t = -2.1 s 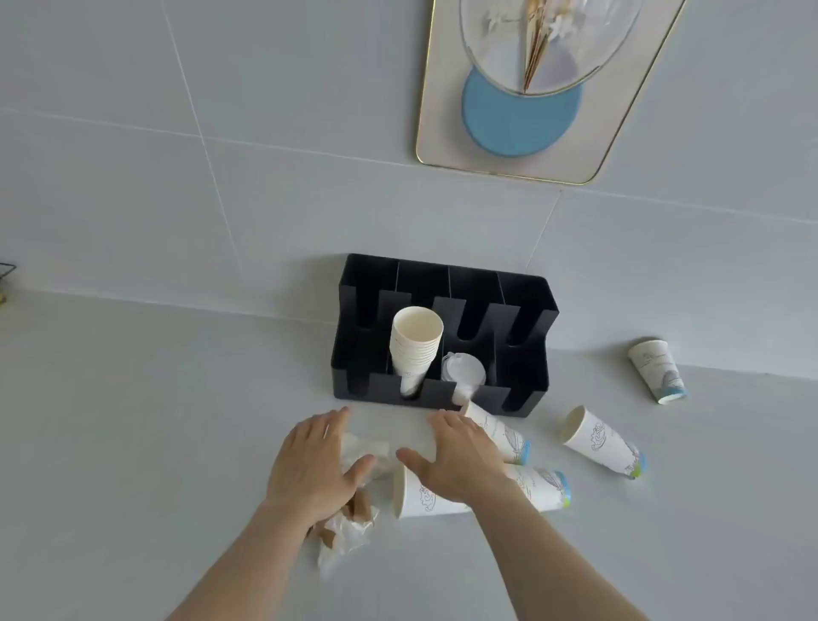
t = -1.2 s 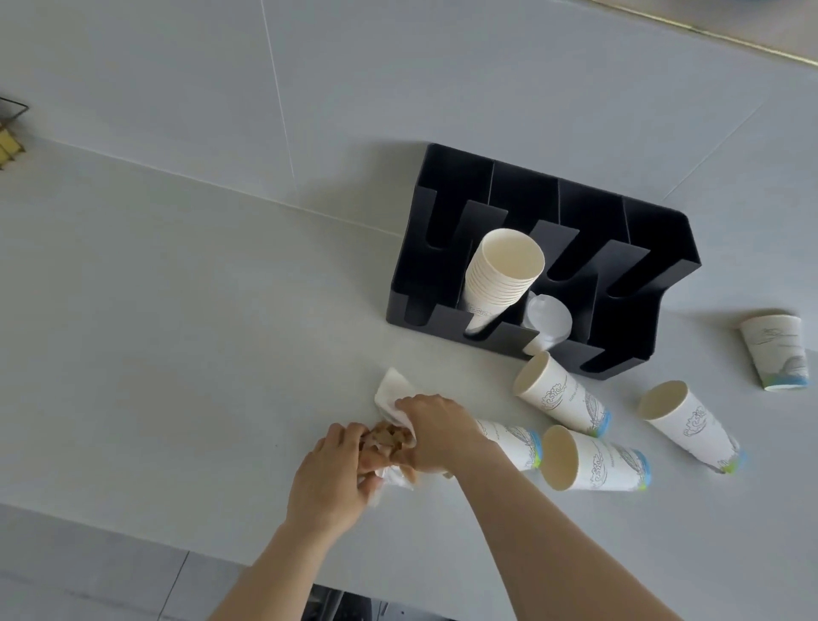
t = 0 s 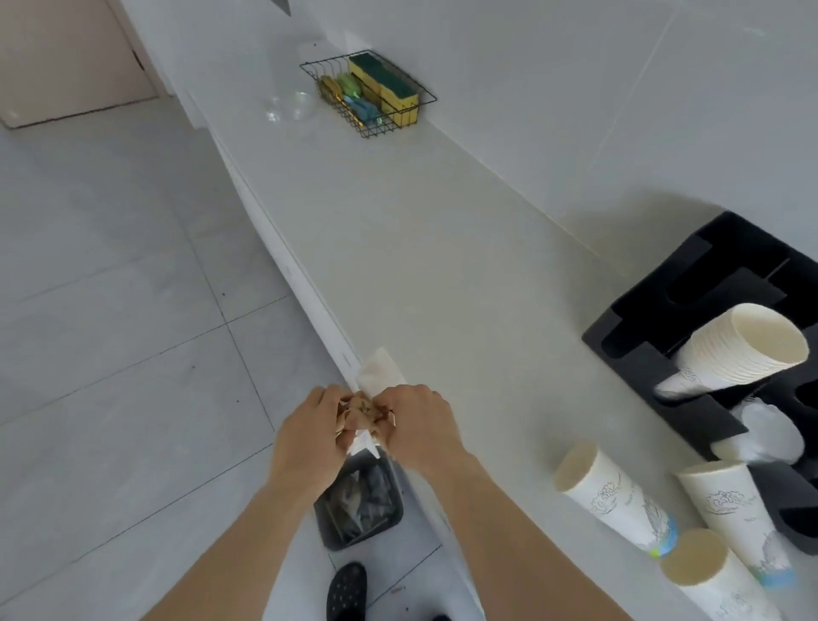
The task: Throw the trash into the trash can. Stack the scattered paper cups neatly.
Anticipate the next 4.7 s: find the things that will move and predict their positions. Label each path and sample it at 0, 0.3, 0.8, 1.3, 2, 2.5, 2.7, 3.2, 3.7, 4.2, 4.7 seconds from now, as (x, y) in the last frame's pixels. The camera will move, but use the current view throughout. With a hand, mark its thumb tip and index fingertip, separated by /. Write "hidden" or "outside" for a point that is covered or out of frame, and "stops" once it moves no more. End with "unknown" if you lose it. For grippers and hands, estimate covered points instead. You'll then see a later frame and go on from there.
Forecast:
crumpled white tissue and brown scraps: (366, 412) (325, 457) (347, 506) (345, 497) (345, 497) (345, 497) (345, 497) hidden hidden hidden hidden
white printed paper cup: (616, 501) (616, 501) (616, 501) (616, 501) (616, 501) (616, 501) (616, 501) (616, 501) (616, 501) (624, 486) (644, 486)
white printed paper cup: (716, 580) (716, 580) (716, 580) (716, 580) (716, 580) (716, 580) (716, 580) (716, 580) (716, 580) (696, 596) (740, 517)
left hand: (356, 420)/(350, 400) (306, 460)/(303, 443) (328, 503)/(324, 495) (332, 513)/(320, 484) (298, 466)/(284, 429) (337, 406)/(323, 356) (416, 395)/(406, 338) (648, 480)/(648, 406) (637, 522)/(664, 441) (615, 493)/(632, 448) (672, 535)/(710, 444)
right hand: (385, 417)/(382, 424) (333, 456)/(328, 457) (339, 496)/(340, 497) (346, 503)/(351, 482) (317, 465)/(335, 435) (370, 411)/(395, 373) (451, 413)/(482, 373) (711, 538)/(752, 512) (703, 598)/(757, 554) (677, 592)/(711, 552) (728, 521)/outside

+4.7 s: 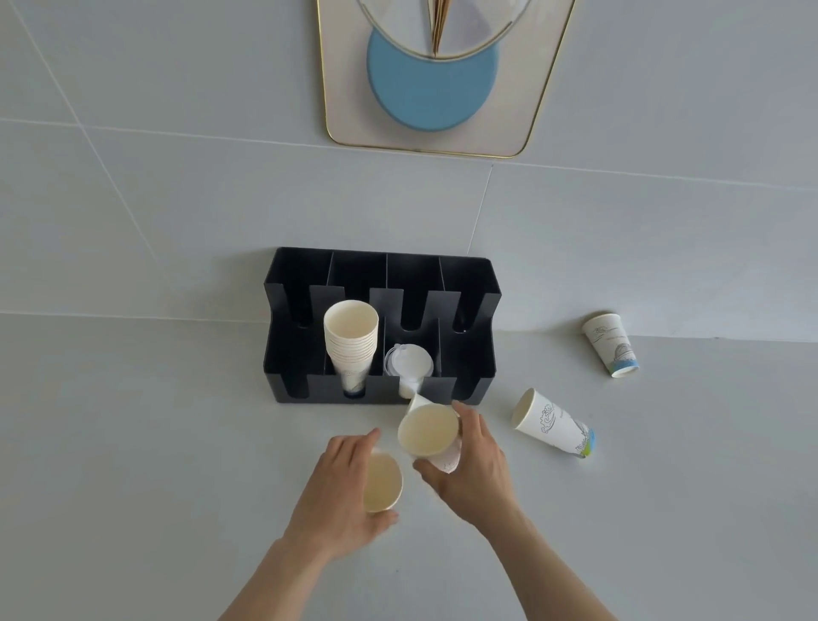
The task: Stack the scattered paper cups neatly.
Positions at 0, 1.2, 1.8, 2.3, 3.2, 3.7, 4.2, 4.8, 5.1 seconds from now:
white printed paper cup: (378, 481) (364, 504) (369, 481) (372, 479) (374, 477) (421, 463) (468, 446) stops
white printed paper cup: (432, 435) (371, 482) (373, 463) (377, 462) hidden hidden hidden hidden hidden
white printed paper cup: (419, 403) (419, 403) (425, 423) (435, 413) (382, 454) (428, 445) (476, 427) hidden hidden
white printed paper cup: (553, 424) (553, 424) (553, 424) (553, 424) (553, 424) (553, 424) (535, 424) (493, 399) (483, 415)
left hand: (401, 510)/(375, 423) (390, 525)/(344, 440) (390, 492)/(356, 428) (396, 490)/(361, 426) (399, 488)/(364, 418) (444, 479)/(415, 411) (501, 455)/(467, 394) (507, 454)/(470, 396) (517, 452)/(465, 382)
right hand: (415, 464)/(449, 408) (366, 509)/(390, 442) (423, 447)/(440, 396) (425, 441)/(451, 386) (381, 475)/(401, 417) (501, 432)/(510, 407) (535, 437)/(548, 393) (499, 424)/(514, 378) (498, 438)/(504, 388)

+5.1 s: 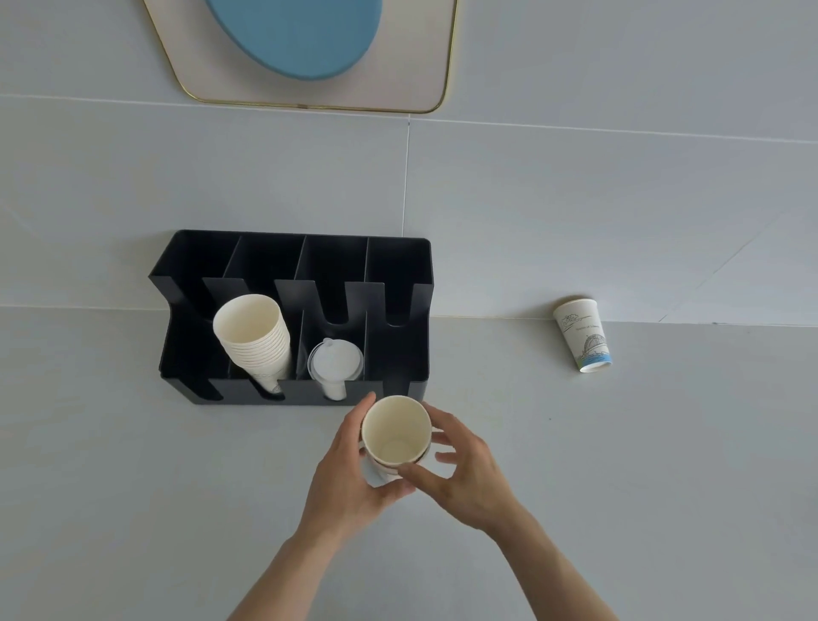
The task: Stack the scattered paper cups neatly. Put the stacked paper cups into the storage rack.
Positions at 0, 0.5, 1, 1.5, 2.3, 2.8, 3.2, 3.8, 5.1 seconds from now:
white printed paper cup: (389, 466) (407, 444) (440, 423) (436, 428) (397, 464) (402, 465) (392, 459) (261, 320) (236, 340)
white printed paper cup: (396, 433) (411, 421) (437, 415) (436, 414) hidden hidden hidden hidden hidden
white printed paper cup: (583, 334) (583, 334) (583, 327) (537, 330) (401, 436) (401, 437) (393, 422) (269, 264) (251, 310)
left hand: (424, 482)/(373, 396) (437, 456)/(395, 385) (468, 452)/(427, 382) (466, 447)/(422, 381) (430, 478)/(378, 396) (377, 437)/(374, 420) (365, 421)/(365, 409) (209, 245)/(215, 246) (201, 300)/(205, 294)
right hand: (397, 468)/(417, 404) (496, 390)/(500, 374) (573, 349)/(602, 335) (531, 352)/(551, 328) (415, 468)/(426, 399) (430, 426)/(417, 410) (425, 415)/(412, 401) (305, 250)/(285, 242) (277, 302)/(263, 290)

